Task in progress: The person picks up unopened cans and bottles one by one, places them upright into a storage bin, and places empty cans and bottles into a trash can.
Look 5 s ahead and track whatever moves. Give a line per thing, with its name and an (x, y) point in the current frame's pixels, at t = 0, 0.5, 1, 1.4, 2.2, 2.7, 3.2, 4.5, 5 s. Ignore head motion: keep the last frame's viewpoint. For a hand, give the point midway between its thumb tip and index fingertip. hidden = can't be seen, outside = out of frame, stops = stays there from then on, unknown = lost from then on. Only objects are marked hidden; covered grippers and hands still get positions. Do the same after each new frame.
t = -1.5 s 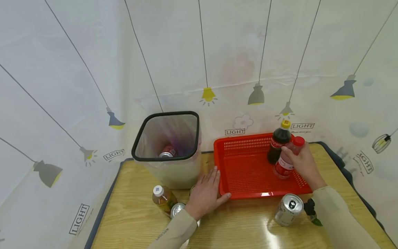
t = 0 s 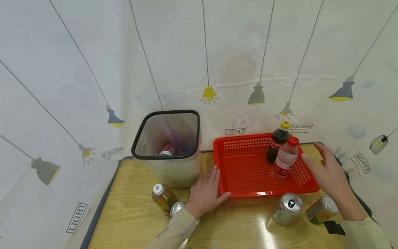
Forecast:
orange and green can: (322, 210) (322, 210) (322, 210) (322, 210) (325, 210) (325, 210) (328, 211) (319, 175) (303, 170)
right hand: (305, 147) (324, 161) (335, 174) (338, 181) (321, 190) (319, 196) (321, 196) (315, 164) (299, 160)

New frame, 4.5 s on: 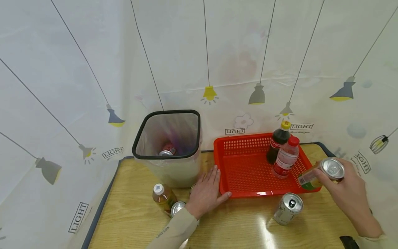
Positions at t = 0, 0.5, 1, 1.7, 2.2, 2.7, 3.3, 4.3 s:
orange and green can: (320, 175) (304, 170) (297, 173) stops
right hand: (316, 164) (300, 159) (293, 163) (288, 166) (289, 167) (289, 165) (303, 164) (293, 188)

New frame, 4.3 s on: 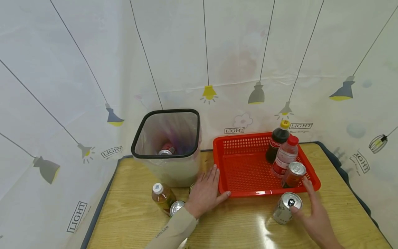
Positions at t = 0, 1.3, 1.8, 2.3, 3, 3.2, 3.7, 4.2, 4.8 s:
white can with black pull tab: (287, 208) (287, 208) (297, 207) (293, 178) (263, 151) (259, 147) stops
right hand: (292, 188) (279, 190) (290, 192) (285, 165) (257, 139) (255, 137) stops

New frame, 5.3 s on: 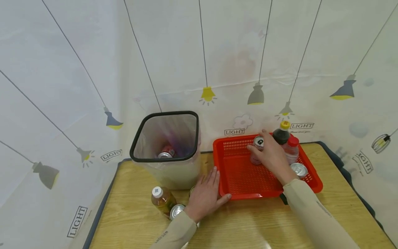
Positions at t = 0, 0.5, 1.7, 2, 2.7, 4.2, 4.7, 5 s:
right hand: (252, 138) (264, 149) (302, 176) stops

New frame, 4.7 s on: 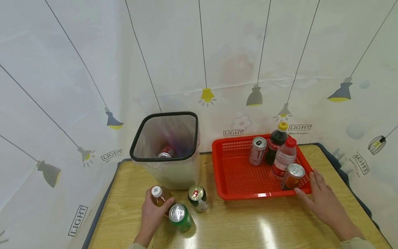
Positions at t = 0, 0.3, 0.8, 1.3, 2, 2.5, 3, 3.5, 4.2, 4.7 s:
amber tea bottle with white cap: (161, 198) (160, 198) (159, 198) (168, 196) (224, 173) (238, 159) (242, 157) (239, 160) (239, 155) (240, 151)
left hand: (168, 189) (167, 189) (166, 189) (179, 187) (230, 165) (242, 151) (244, 148) (241, 151) (235, 156) (233, 149)

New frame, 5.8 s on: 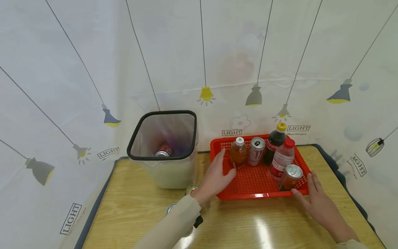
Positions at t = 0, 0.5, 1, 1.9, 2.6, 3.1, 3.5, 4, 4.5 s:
green soda can: (172, 211) (172, 211) (172, 211) (172, 211) (176, 217) (176, 216) (176, 215) (175, 210) (190, 205)
left hand: (228, 156) (215, 165) (196, 175) (176, 198) (178, 202) (185, 205) (186, 205) (184, 204) (200, 198)

